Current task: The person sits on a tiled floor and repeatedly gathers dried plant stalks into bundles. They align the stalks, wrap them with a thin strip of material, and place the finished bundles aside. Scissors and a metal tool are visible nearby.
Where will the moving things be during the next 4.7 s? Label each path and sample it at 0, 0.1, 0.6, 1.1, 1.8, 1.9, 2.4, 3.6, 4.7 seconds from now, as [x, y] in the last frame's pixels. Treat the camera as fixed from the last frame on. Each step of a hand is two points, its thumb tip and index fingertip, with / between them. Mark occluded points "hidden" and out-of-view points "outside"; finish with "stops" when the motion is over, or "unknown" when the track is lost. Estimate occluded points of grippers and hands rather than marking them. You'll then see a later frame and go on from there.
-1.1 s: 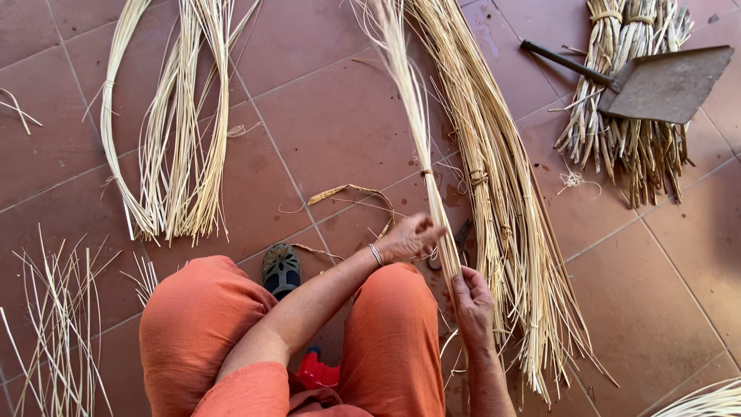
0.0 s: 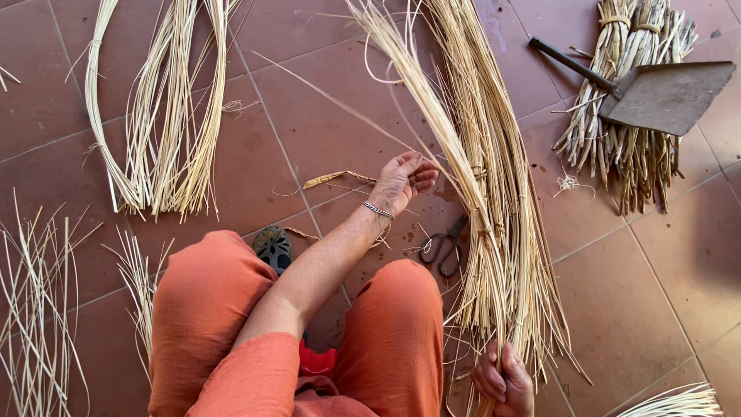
tied bundle of pale stalks: [472, 197] [473, 197] [452, 197] [410, 202] [426, 197] [426, 195] [417, 207] [416, 191] [407, 208]
left hand: [415, 151]/[417, 153] [415, 153]/[413, 151] [397, 150]/[400, 150] [404, 161]/[409, 159] [413, 156]/[421, 159] [406, 153]/[417, 168] [385, 144]/[375, 172] [345, 66]/[353, 79] [330, 75]/[330, 83]
right hand: [512, 345]/[494, 359] [514, 345]/[496, 360] [503, 350]/[487, 364] [476, 365]/[475, 367] [452, 281]/[449, 266] [453, 275]/[445, 265] [459, 274]/[447, 281] [459, 266]/[445, 272] [453, 268]/[434, 278]

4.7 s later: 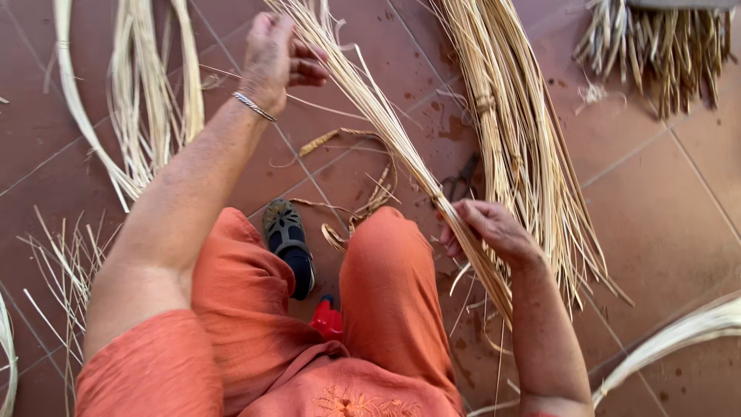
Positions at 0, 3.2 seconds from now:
left hand: [286, 15]/[290, 24] [154, 309]/[154, 309]

